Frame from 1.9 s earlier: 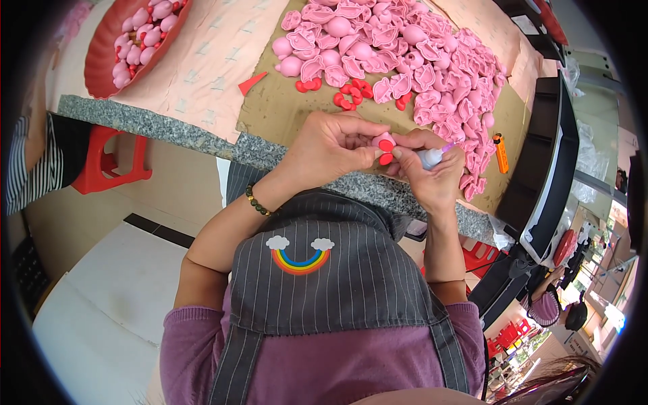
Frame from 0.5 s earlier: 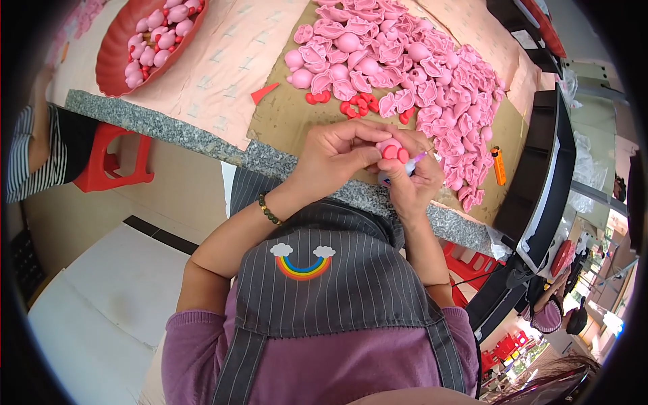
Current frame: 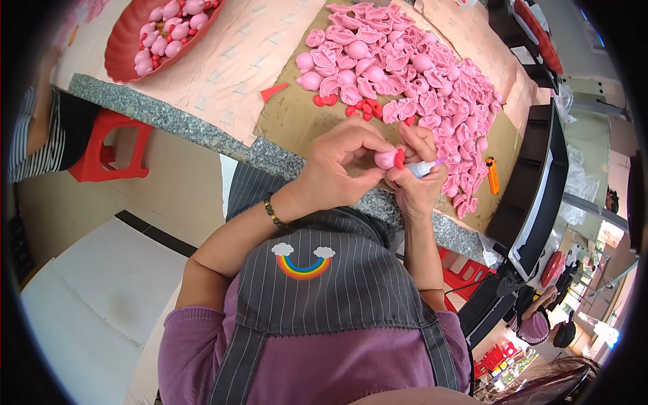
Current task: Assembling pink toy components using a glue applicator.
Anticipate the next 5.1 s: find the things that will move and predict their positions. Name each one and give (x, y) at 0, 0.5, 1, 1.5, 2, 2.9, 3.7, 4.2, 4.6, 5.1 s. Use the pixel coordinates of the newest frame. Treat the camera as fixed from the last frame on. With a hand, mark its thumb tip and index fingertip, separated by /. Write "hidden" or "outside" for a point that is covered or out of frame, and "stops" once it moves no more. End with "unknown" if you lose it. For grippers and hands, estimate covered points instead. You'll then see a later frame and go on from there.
glue bottle with purple nozzle: (419, 169) (412, 173) (412, 174) (413, 164) (400, 173) (406, 145) (416, 155) (427, 156) (409, 158) (401, 162)
assembled pink toy with red feet: (389, 159) (381, 158) (381, 161) (379, 152) (247, 40) hidden hidden hidden hidden hidden
pink toy half shell: (311, 80) (311, 80) (311, 80) (311, 80) (311, 80) (306, 76) (355, 126) (372, 136) (369, 122) (373, 132)
red toy feet piece: (353, 112) (353, 112) (353, 112) (353, 112) (353, 112) (378, 124) (377, 139) (388, 136) (374, 137) (375, 141)
left hand: (383, 168)/(388, 148) (373, 164)/(377, 147) (375, 165)/(381, 153) (371, 162)/(379, 144) (244, 49)/(239, 33) (305, 78)/(317, 64) (354, 131)/(362, 115) (362, 144)/(369, 124) (366, 124)/(368, 112) (369, 134)/(372, 118)
right hand: (387, 170)/(406, 127) (371, 172)/(386, 146) (378, 174)/(388, 150) (380, 160)/(385, 143) (379, 163)/(384, 145) (379, 133)/(382, 123) (377, 146)/(379, 133) (391, 142)/(400, 133) (378, 143)/(385, 132) (378, 142)/(383, 127)

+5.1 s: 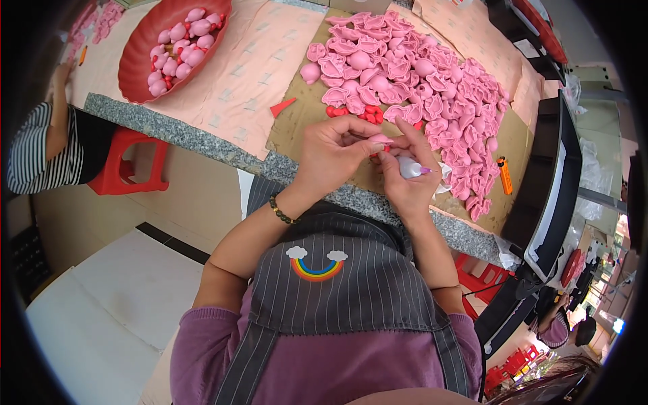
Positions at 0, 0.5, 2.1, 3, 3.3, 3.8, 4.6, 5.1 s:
glue bottle with purple nozzle: (410, 168) (421, 160) (418, 167) (435, 126) (440, 140) (436, 158) (424, 157) (423, 157)
pink toy half shell: (380, 141) (384, 141) (384, 152) (371, 129) stops
red toy feet piece: (382, 150) (373, 144) (369, 142) (356, 122) (362, 130) stops
left hand: (376, 143)/(378, 127) (377, 151)/(380, 128) (372, 153)/(368, 105) (360, 131)/(369, 108) (363, 136)/(371, 116) (365, 141)/(370, 115) stops
right hand: (387, 150)/(391, 135) (391, 146)/(390, 131) (383, 158)/(384, 142) (433, 137)/(431, 114) (435, 144)/(441, 130) (419, 160)/(438, 146) (409, 158)/(425, 147) (409, 157)/(423, 146)

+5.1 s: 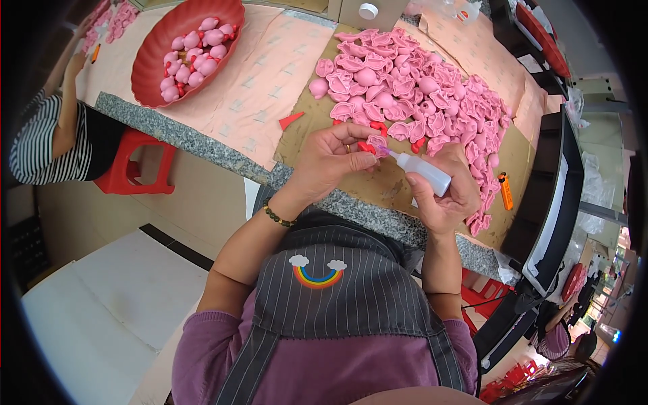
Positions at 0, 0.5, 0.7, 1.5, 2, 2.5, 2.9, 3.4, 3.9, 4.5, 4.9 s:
pink toy half shell: (378, 146) (379, 147) (379, 148) (379, 147) (377, 143) (374, 137) stops
left hand: (369, 157)/(376, 133) (371, 158)/(378, 134) (371, 159)/(380, 134) (370, 157)/(379, 134) (369, 154)/(375, 130) (368, 151)/(373, 123) (367, 149)/(371, 121) unknown
right hand: (410, 173)/(424, 162) (415, 173)/(430, 162) (413, 171)/(428, 160) (416, 169)/(429, 159) (421, 166)/(432, 158) (421, 164)/(431, 158) (421, 165)/(432, 159) (417, 166)/(433, 161) (421, 168)/(432, 162) (415, 172)/(426, 165) (416, 169)/(430, 162)

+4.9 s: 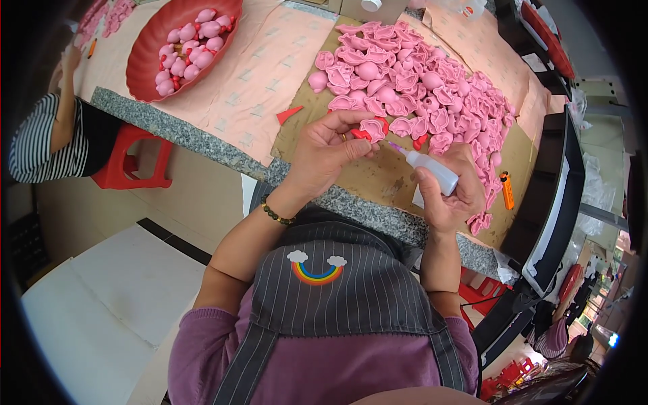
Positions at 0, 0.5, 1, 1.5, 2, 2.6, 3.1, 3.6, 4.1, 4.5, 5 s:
glue bottle with purple nozzle: (432, 172) (440, 172) (432, 171) (440, 175) (435, 175) (434, 176) (434, 174) (512, 172) (500, 115) (491, 100) (492, 166)
pink toy half shell: (373, 130) (375, 132) (379, 138) (373, 131) (374, 132) (378, 137) (380, 136) (372, 138) (371, 138) (372, 136) (394, 146)
red toy feet piece: (361, 135) (364, 138) (369, 143) (361, 134) (362, 136) (368, 141) (369, 141) (361, 144) (359, 141) (360, 141) (381, 148)
left hand: (367, 143)/(372, 114) (370, 147)/(374, 116) (373, 155)/(380, 123) (365, 144)/(373, 117) (366, 143)/(374, 116) (373, 153)/(377, 122) (373, 154)/(378, 121) (367, 153)/(373, 123) (364, 151)/(369, 123) (363, 148)/(370, 122) (383, 155)/(395, 130)
right hand: (418, 167)/(433, 160) (428, 169)/(440, 159) (420, 169)/(431, 160) (429, 172)/(441, 162) (422, 172)/(434, 162) (421, 176)/(433, 163) (422, 174)/(432, 164) (487, 158)/(505, 151) (496, 109)/(494, 97) (486, 102)/(485, 89) (468, 152)/(466, 136)

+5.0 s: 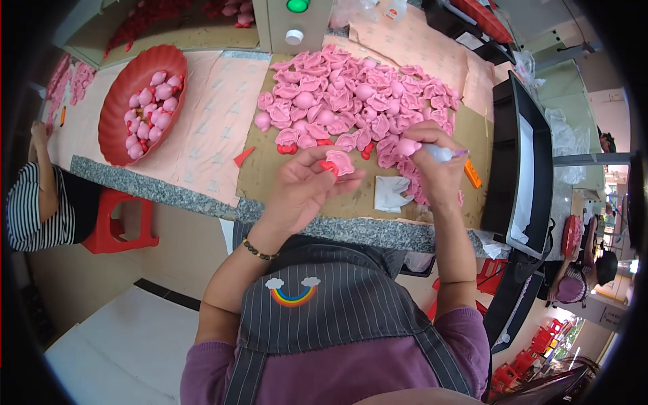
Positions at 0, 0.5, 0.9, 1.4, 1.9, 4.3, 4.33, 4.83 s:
glue bottle with purple nozzle: (440, 153) (396, 186) (395, 182) (393, 196) (389, 201) (382, 198) stops
pink toy half shell: (340, 162) (338, 161) (344, 165) (349, 173) (353, 176) (348, 189) (347, 188) (344, 196)
red toy feet piece: (329, 167) (328, 166) (333, 168) (341, 178) (349, 180) (354, 186) (355, 185) (350, 190)
pink toy half shell: (407, 148) (362, 169) (367, 168) (362, 175) (360, 179) (355, 193) (355, 192) (355, 198)
left hand: (332, 173)/(339, 148) (331, 172)/(335, 150) (334, 173)/(342, 150) (341, 185)/(348, 162) (350, 189)/(353, 164) (348, 194)/(347, 177) (348, 193)/(347, 174) (347, 200)/(349, 172)
right hand: (414, 147)/(408, 134) (371, 181)/(370, 164) (366, 180)/(370, 160) (368, 186)/(367, 169) (368, 187)/(365, 175) (349, 200)/(355, 173) (348, 199)/(355, 171) (343, 212)/(353, 178)

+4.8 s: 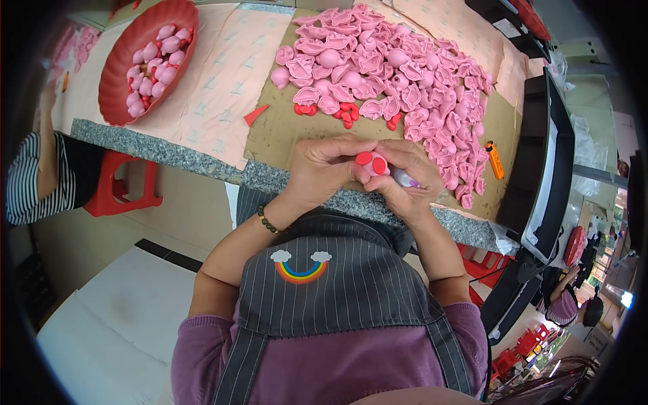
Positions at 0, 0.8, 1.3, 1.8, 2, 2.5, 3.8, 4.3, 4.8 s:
glue bottle with purple nozzle: (404, 178) (404, 183) (404, 169) (403, 182) (403, 183) (403, 182) (406, 165) stops
pink toy half shell: (364, 168) (366, 172) (371, 156) (373, 167) (373, 167) (372, 167) (366, 152) stops
red toy feet piece: (372, 162) (372, 167) (382, 157) (384, 170) (383, 170) (382, 170) (368, 159) stops
pink toy half shell: (377, 171) (376, 175) (381, 153) (382, 164) (382, 164) (382, 164) (373, 149) stops
left hand: (367, 173)/(372, 142) (367, 177)/(369, 157) (372, 163)/(376, 149) (370, 178)/(372, 160) (369, 178)/(371, 159) (369, 176)/(370, 159) (360, 156)/(367, 143) unknown
right hand: (362, 186)/(377, 149) (364, 185)/(379, 152) (372, 167)/(377, 137) (367, 177)/(378, 151) (367, 179)/(376, 152) (366, 180)/(375, 151) (377, 157)/(375, 146) stops

